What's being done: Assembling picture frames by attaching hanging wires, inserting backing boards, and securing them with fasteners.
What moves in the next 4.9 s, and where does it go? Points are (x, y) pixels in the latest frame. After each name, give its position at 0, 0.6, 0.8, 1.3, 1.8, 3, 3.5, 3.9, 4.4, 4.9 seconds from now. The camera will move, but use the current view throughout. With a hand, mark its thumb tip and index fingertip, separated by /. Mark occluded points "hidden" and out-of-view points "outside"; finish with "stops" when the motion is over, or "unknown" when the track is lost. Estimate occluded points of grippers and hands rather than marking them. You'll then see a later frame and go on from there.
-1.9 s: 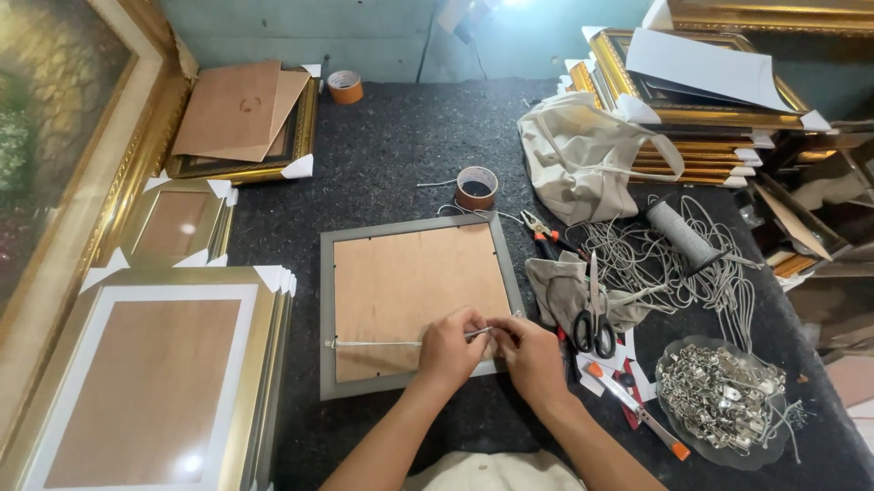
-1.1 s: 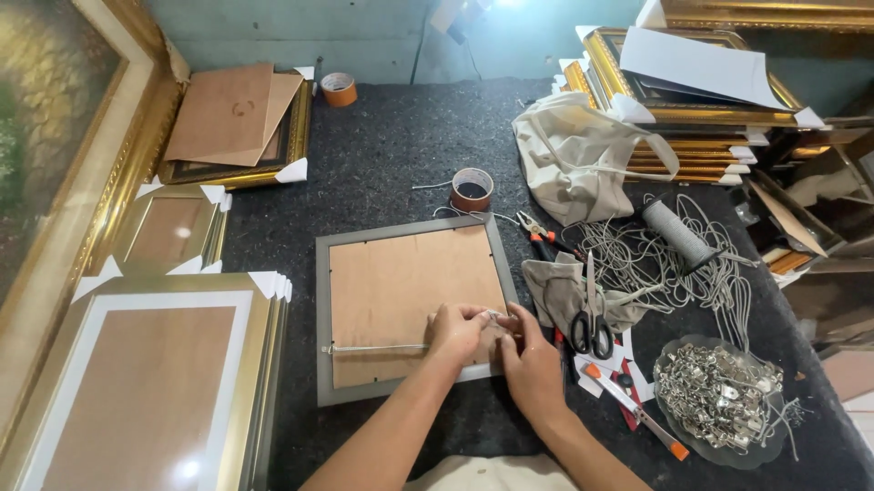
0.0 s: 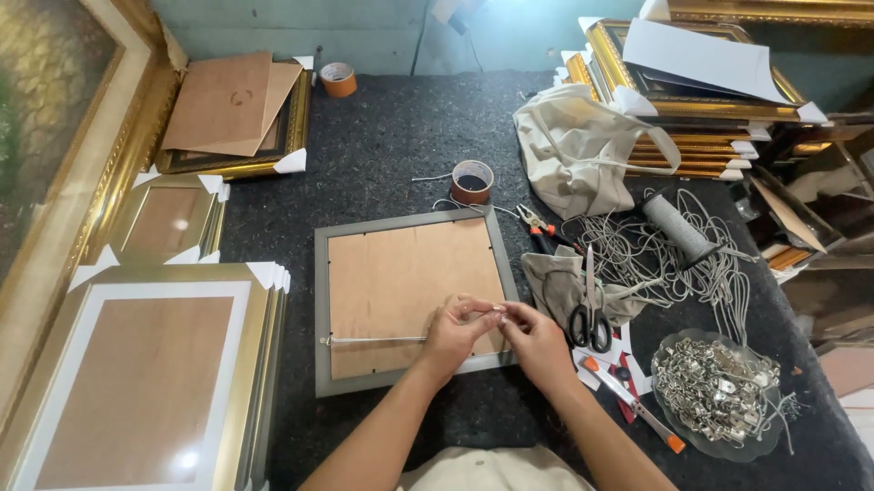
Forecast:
gold picture frame with white mat: (414, 299) (414, 299) (414, 299) (414, 299) (414, 299) (414, 299) (414, 299) (422, 299) (424, 282) (427, 326)
white hanging cord: (414, 340) (413, 335) (412, 333) (402, 331) (406, 339) (405, 341) (411, 342) (423, 356) hidden hidden
left hand: (501, 315)/(498, 306) (486, 318)/(483, 320) (480, 324)/(481, 319) (471, 326)/(476, 320) (475, 333)/(474, 331) (481, 318)/(483, 323) (493, 330)/(490, 337) (445, 384)/(444, 358) (451, 237)/(422, 242) (341, 276)/(348, 257)
right hand: (504, 321)/(501, 306) (517, 308)/(510, 308) (493, 318)/(491, 310) (481, 326)/(477, 326) (484, 328)/(475, 325) (487, 328)/(496, 308) (509, 312)/(521, 303) (595, 329)/(585, 326) (539, 339)/(555, 290) (535, 331)/(533, 363)

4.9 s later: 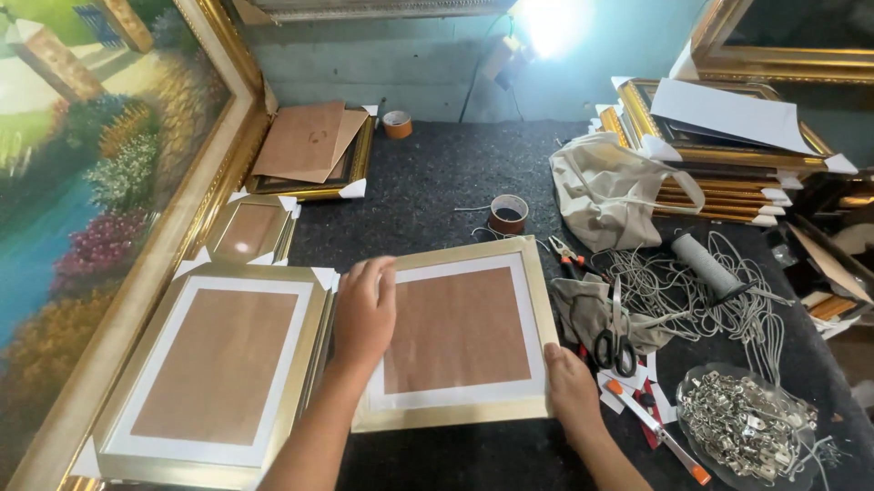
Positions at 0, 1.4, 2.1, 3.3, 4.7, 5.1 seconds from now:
clear plastic film strips: hidden (421, 367) (368, 416) (434, 371) (514, 293) (444, 298)
left hand: (388, 274)/(394, 262) (427, 381)/(442, 401) (388, 420)/(392, 436) (451, 363)/(447, 385) (451, 318)/(463, 328) (441, 318)/(448, 333)
right hand: (553, 344)/(550, 375) (444, 424)/(431, 408) (503, 252)/(496, 246) (520, 322)/(516, 325) (529, 261)/(532, 296) (449, 340)/(450, 360)

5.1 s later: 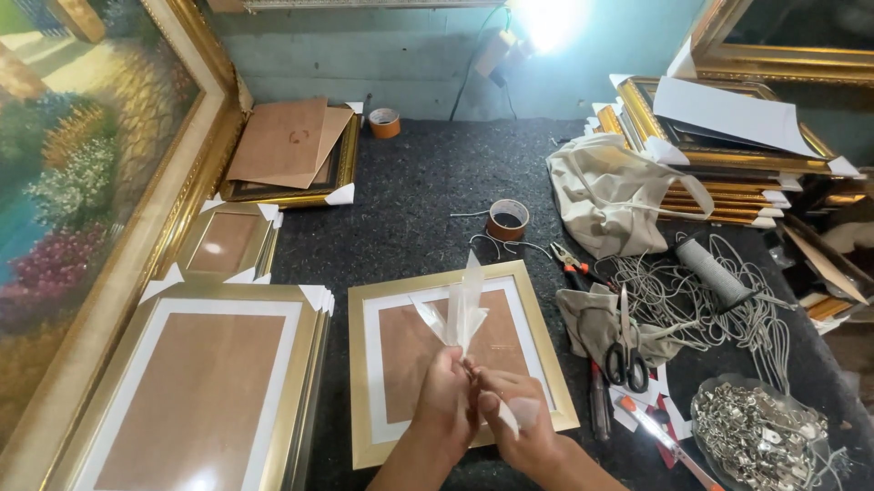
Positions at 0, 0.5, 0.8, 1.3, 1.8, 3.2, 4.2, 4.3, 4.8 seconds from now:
gold picture frame with white mat: (455, 357) (455, 357) (455, 357) (455, 357) (455, 357) (455, 357) (457, 353) (459, 356) (437, 352)
clear plastic film strips: (467, 334) (506, 374) (518, 400) (502, 369) (484, 359) (715, 358) hidden hidden hidden
grey wiping cloth: (595, 321) (595, 321) (595, 321) (595, 321) (595, 321) (595, 321) (595, 305) (613, 290) (614, 273)
left hand: (459, 351)/(468, 369) (476, 365)/(479, 365) (503, 379)/(503, 378) (499, 360)/(503, 355) (474, 351)/(472, 340) (531, 344)/(526, 330) (375, 355)/(345, 347) (369, 348)/(351, 350) (351, 342)/(357, 332)
right hand: (486, 396)/(481, 411) (505, 333)/(493, 367) (488, 324)/(499, 358) (509, 312)/(512, 351) (489, 352)/(487, 336) (681, 313)/(666, 300) (608, 314)/(613, 304) (612, 285)/(630, 296) (639, 234)/(643, 243)

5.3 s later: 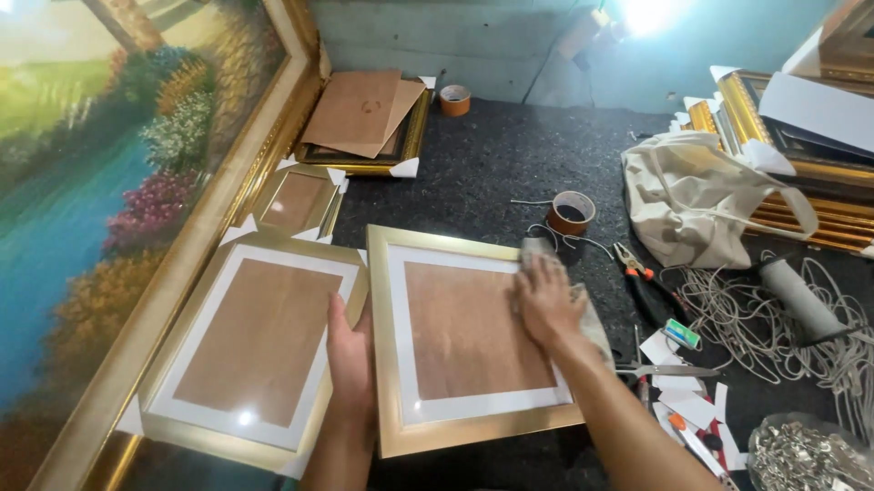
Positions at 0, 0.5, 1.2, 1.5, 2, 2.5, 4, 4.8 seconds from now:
gold picture frame with white mat: (471, 334) (433, 329) (408, 328) (425, 325) (420, 355) (506, 307) (520, 314) (526, 310)
grey wiping cloth: (560, 293) (482, 270) (552, 370) (370, 384) (626, 287) (723, 276) stops
white paper corner protector: hidden hidden hidden hidden hidden hidden (733, 331) (684, 322)
left hand: (334, 304)/(388, 285) (289, 289)/(368, 257) (335, 275)/(359, 262) (341, 281)/(362, 276) (323, 340)/(346, 307) (351, 214)/(367, 180) (657, 383)/(682, 315) (682, 337)/(648, 318)
right hand: (507, 273)/(519, 255) (436, 244)/(443, 224) (503, 358)/(525, 334) (326, 425)/(328, 371) (601, 303)/(602, 275) (667, 299)/(642, 293) (754, 366)/(749, 342) (672, 377)/(711, 354)

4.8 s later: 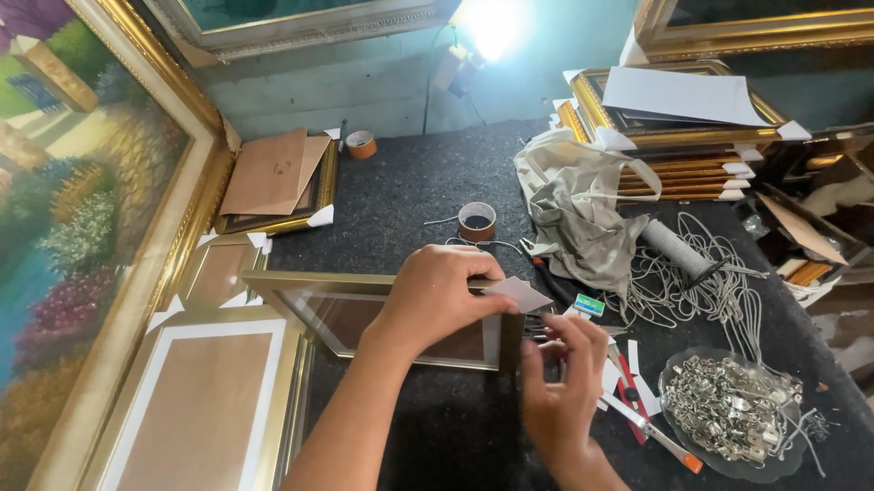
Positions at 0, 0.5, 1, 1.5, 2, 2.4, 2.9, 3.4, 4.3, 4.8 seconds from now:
gold picture frame with white mat: (389, 316) (379, 318) (379, 324) (365, 380) (366, 421) (364, 423) (352, 396) (375, 352) (369, 362) (354, 411)
white hanging cord: hidden hidden hidden (354, 357) (369, 407) (364, 407) (332, 375) (342, 366) (360, 350) (357, 393)
orange and silver stapler: (649, 430) (649, 430) (609, 400) (607, 447) (530, 443) (529, 450) (548, 402) (560, 335) (580, 390) (501, 422)
white paper corner protector: (519, 293) (511, 294) (513, 308) (516, 395) (517, 490) (518, 490) (512, 415) (516, 343) (516, 382) (504, 452)
left hand: (520, 306)/(493, 297) (516, 300)/(504, 283) (525, 317)/(516, 305) (520, 411)/(519, 385) (506, 465)/(507, 456) (506, 471)/(503, 459) (501, 429)/(481, 431) (506, 351)/(495, 339) (516, 390)/(507, 373) (502, 461)/(492, 440)
right hand: (529, 341)/(551, 314) (518, 311)/(521, 288) (607, 414)/(610, 387) (589, 359)/(580, 388) (538, 482)/(514, 415) (536, 483)/(525, 431) (531, 406)/(505, 393) (525, 339)/(525, 344) (544, 358)/(520, 346) (511, 461)/(489, 398)

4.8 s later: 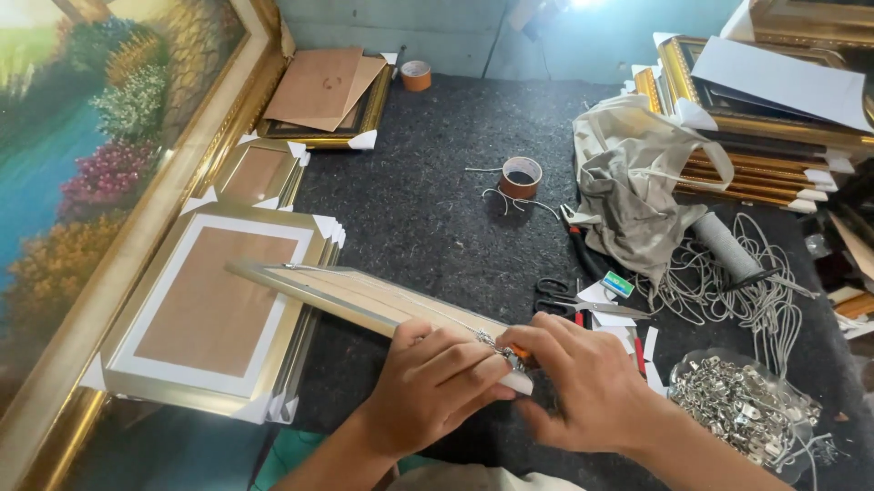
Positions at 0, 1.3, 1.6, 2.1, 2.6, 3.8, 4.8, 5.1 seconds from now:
gold picture frame with white mat: (376, 311) (480, 265) (430, 203) (417, 220) (415, 218) (411, 198) (402, 272) (395, 326)
white hanging cord: (382, 295) hidden hidden hidden hidden hidden hidden (477, 309)
orange and silver stapler: (519, 355) (680, 299) (660, 309) (632, 329) (681, 288) (587, 209) (589, 335) (613, 383)
white paper corner protector: (516, 382) (646, 286) (584, 294) (514, 298) (501, 292) (509, 258) hidden hidden
white paper corner protector: hidden hidden hidden hidden (644, 282) (550, 161) (549, 284) (544, 382)
left hand: (513, 390)/(506, 369) (378, 216)/(360, 198) (500, 166)/(444, 145) (524, 207)/(480, 173) (509, 203)/(481, 164) (552, 169)/(536, 143) (547, 291)/(577, 278) (527, 374)/(543, 361)
right hand: (517, 396)/(508, 334) (650, 293)/(642, 269) (645, 320)/(632, 296) (602, 336)/(623, 324) (657, 285)/(663, 281) (554, 185)/(563, 196) (550, 298)/(545, 283) (596, 318)/(592, 359)

